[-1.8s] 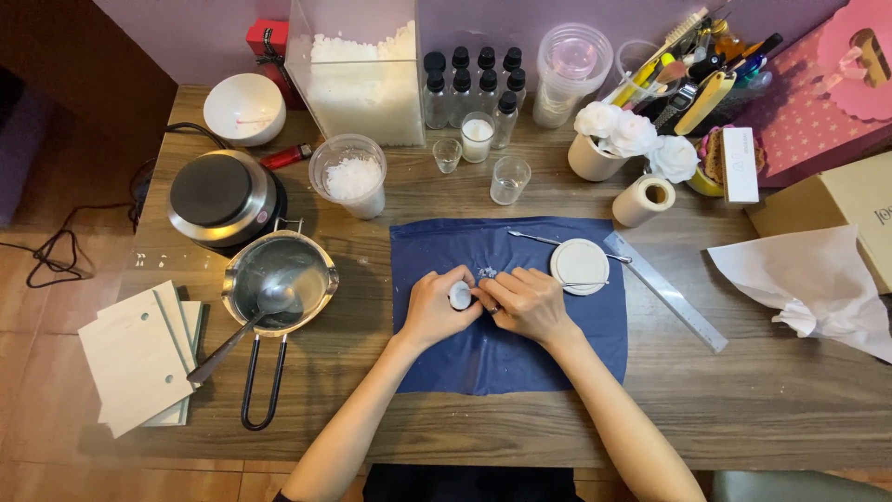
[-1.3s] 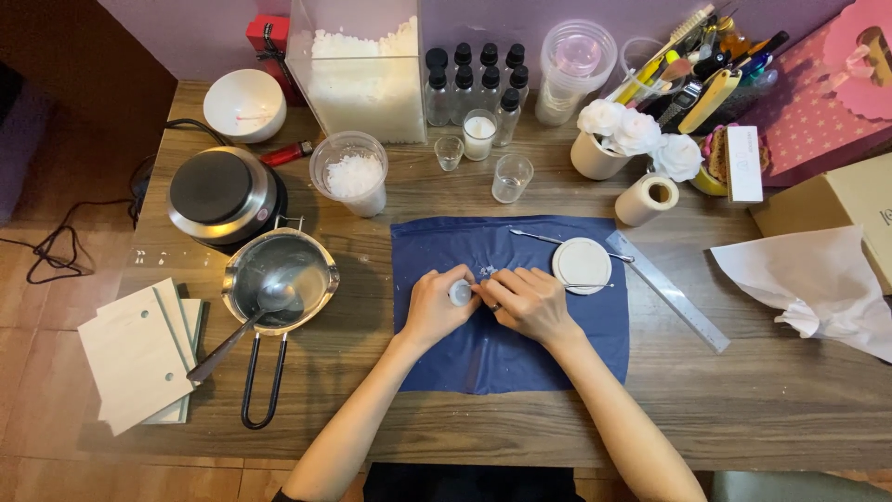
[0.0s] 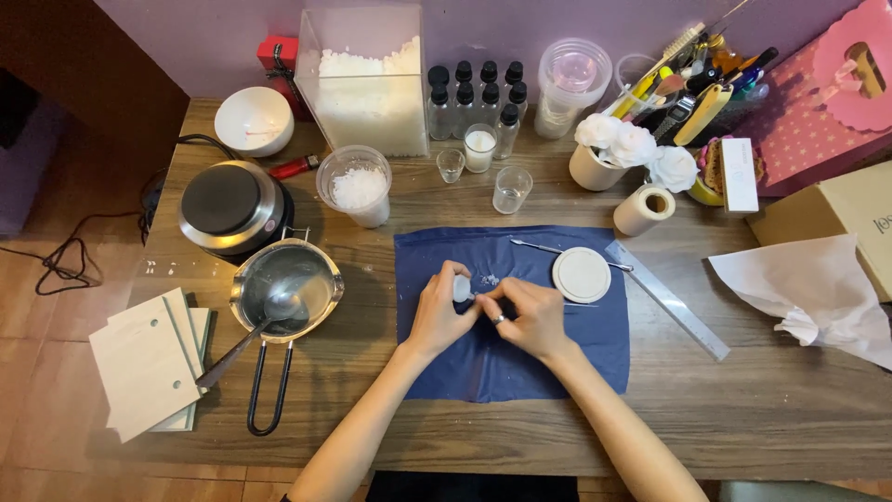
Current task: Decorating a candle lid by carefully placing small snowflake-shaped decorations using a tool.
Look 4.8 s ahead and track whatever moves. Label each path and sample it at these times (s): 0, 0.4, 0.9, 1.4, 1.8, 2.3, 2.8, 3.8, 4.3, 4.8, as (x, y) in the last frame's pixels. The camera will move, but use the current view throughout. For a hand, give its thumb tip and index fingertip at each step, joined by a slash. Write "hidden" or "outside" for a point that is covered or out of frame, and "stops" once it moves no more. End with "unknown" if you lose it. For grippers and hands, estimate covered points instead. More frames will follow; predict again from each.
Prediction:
thin metal carving tool: (535, 300) (565, 290) (535, 295) (533, 301) (529, 307) (530, 295) (536, 294) (535, 292) (530, 299) (531, 300)
left hand: (476, 301)/(466, 279) (468, 286)/(458, 270) (486, 312)/(479, 294) (477, 315)/(477, 287) (472, 314)/(474, 283) (477, 306)/(476, 276) (479, 316)/(485, 290) (483, 311)/(480, 284) (475, 310)/(477, 282) (478, 302)/(474, 277)
right hand: (478, 297)/(492, 303) (496, 287)/(527, 291) (483, 296)/(486, 302) (481, 297)/(498, 316) (480, 304)/(494, 323) (484, 290)/(492, 300) (485, 293)/(490, 305) (485, 288)/(490, 300) (482, 298)/(488, 310) (484, 307)/(495, 314)

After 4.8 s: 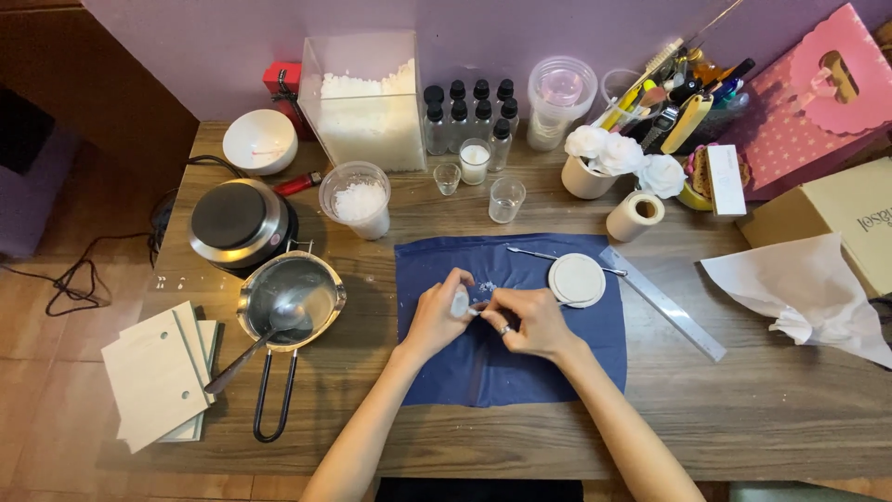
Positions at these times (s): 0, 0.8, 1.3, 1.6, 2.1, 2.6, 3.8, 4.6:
thin metal carving tool: (527, 305) (553, 294) (531, 303) (527, 301) (528, 305) (527, 314) (519, 317) (520, 313)
left hand: (477, 310)/(472, 285) (472, 300)/(469, 284) (479, 310)/(476, 297) (482, 318)/(478, 302) (481, 321)/(479, 297) (476, 315)/(474, 291) (472, 303)/(468, 287) (470, 317)/(478, 292)
right hand: (481, 313)/(493, 320) (500, 288)/(501, 291) (486, 297)/(488, 302) (487, 297)/(489, 306) (489, 301)/(497, 318) (483, 315)/(497, 326) (474, 317)/(483, 323) (479, 308)/(488, 322)

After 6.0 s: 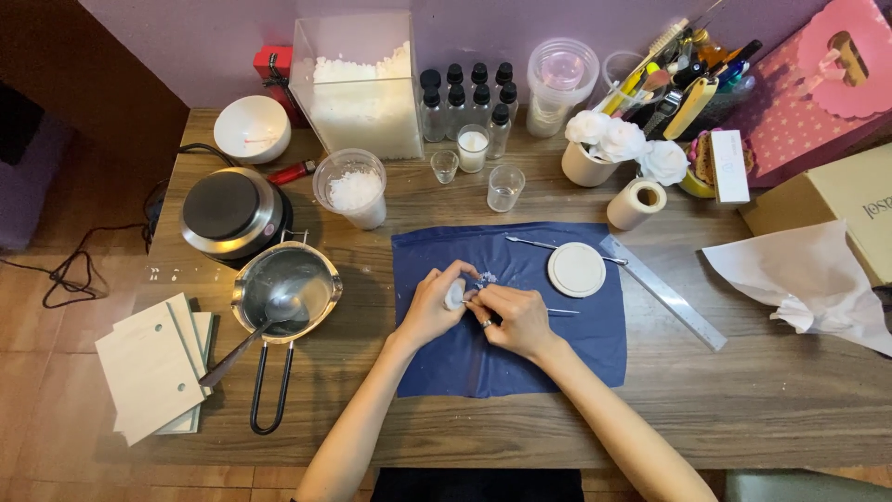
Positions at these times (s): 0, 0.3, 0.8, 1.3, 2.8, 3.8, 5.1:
thin metal carving tool: (519, 307) (520, 294) (553, 286) (551, 283) (523, 294) (516, 300) (526, 290)
left hand: (469, 300)/(476, 278) (474, 285)/(468, 270) (472, 292)/(469, 281) (471, 291)/(468, 280) (462, 294)/(460, 287) stops
right hand: (473, 302)/(484, 314) (473, 296)/(482, 303) (488, 288)/(511, 291) (494, 285)/(507, 282) (480, 288)/(486, 298) (480, 294)/(483, 310) (482, 281)/(492, 299)

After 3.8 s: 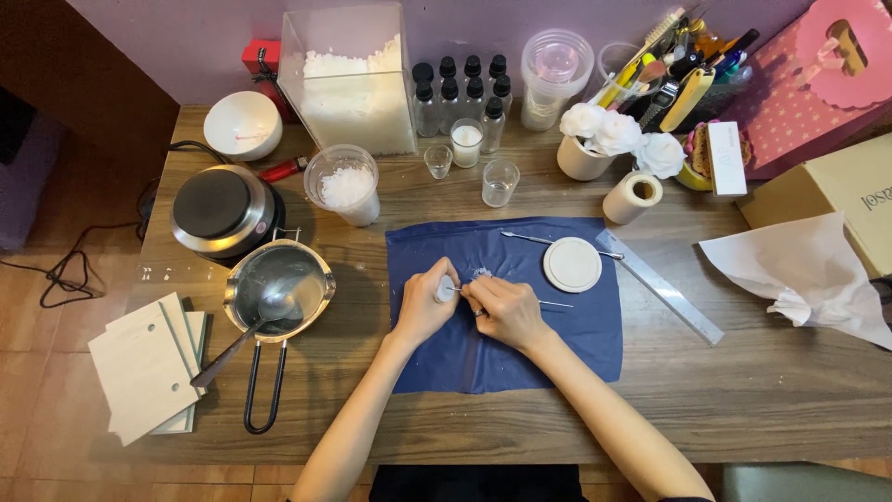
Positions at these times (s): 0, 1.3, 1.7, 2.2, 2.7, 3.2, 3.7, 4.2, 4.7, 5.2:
small white candle: (445, 289) (452, 289) (452, 289) (449, 284) (448, 287) (447, 287) (440, 285) (446, 290) (448, 279) (441, 267)
thin metal carving tool: (511, 297) (521, 286) (520, 297) (516, 296) (515, 291) (510, 305) (541, 285) (548, 280) (529, 293) (539, 281)
left hand: (457, 292)/(455, 286) (468, 292)/(461, 285) (463, 292)/(458, 286) (467, 280)/(456, 280) (462, 285)/(457, 283) (464, 278)/(454, 281) (462, 277)/(452, 280) (464, 287)/(466, 274) (459, 286)/(454, 270) (439, 263)/(452, 251)
right hand: (475, 291)/(478, 307) (477, 278)/(486, 296) (473, 291)/(481, 304) (466, 297)/(473, 303) (472, 286)/(478, 299) (464, 303)/(469, 306) (478, 282)/(498, 286) (486, 283)/(508, 277) (481, 284)/(477, 286) (484, 289)/(489, 272)

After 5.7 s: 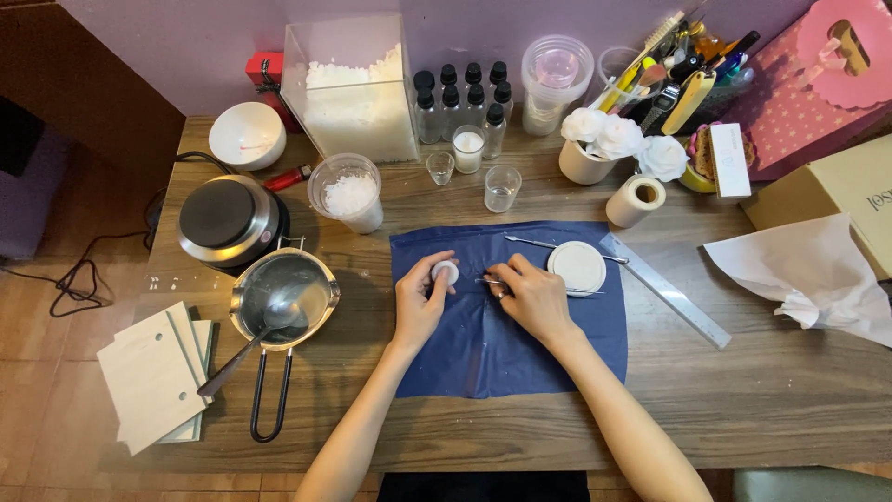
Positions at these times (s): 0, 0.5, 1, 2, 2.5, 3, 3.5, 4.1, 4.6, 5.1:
small white candle: (445, 273) (440, 275) (445, 278) (441, 272) (449, 272) (449, 296) (446, 292) (443, 289) (452, 291) (447, 286)
thin metal carving tool: (539, 286) (543, 291) (532, 293) (518, 294) (517, 290) (525, 295) (520, 301) (518, 294) (523, 294) (507, 305)
left hand: (445, 270)/(453, 254) (446, 270)/(456, 260) (445, 288)/(456, 268) (443, 269)/(454, 261) (454, 283)/(454, 251) (466, 296)/(455, 291) (463, 288)/(450, 290) (464, 287)/(448, 285) (468, 291)/(459, 288) (459, 274)/(451, 283)
right hand: (489, 282)/(493, 274) (495, 276)/(491, 276) (486, 281)/(486, 283) (487, 282)/(480, 277) (488, 284)/(479, 278) (484, 289)/(480, 291) (474, 291)/(480, 300) (474, 289)/(481, 292) (477, 285)/(488, 299) (463, 302)/(473, 309)

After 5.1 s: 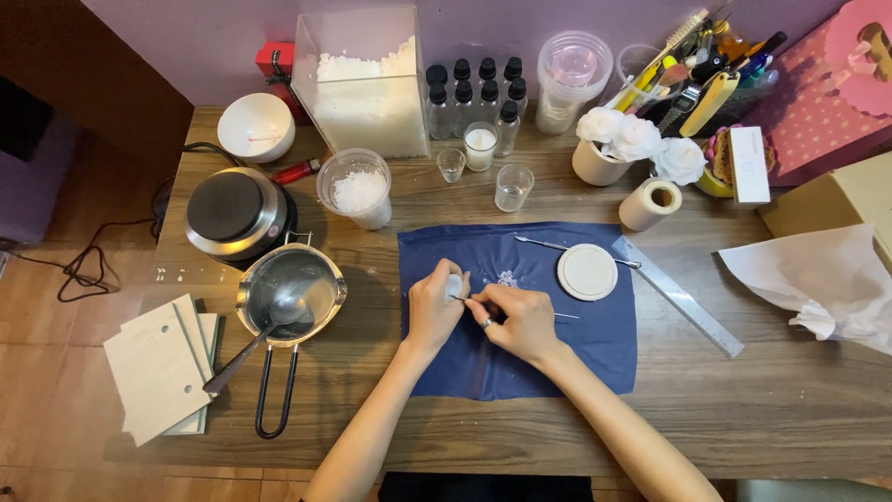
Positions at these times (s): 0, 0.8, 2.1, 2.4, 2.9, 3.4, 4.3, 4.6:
thin metal carving tool: (516, 307) (527, 300) (582, 285) (566, 284) (538, 293) (527, 305) (541, 296) (536, 294)
left hand: (467, 274)/(459, 282) (475, 289)/(465, 292) (470, 281)/(459, 265) (480, 288)/(467, 269) (483, 299)/(475, 290) (475, 296)/(468, 292) (479, 298)/(477, 274) (483, 301)/(470, 290)
right hand: (471, 303)/(480, 310) (482, 292)/(493, 304) (508, 293)/(551, 291) (510, 282)/(547, 292) (493, 283)/(494, 285) (485, 299)/(486, 300) (496, 282)/(491, 282) (491, 286)/(498, 296)

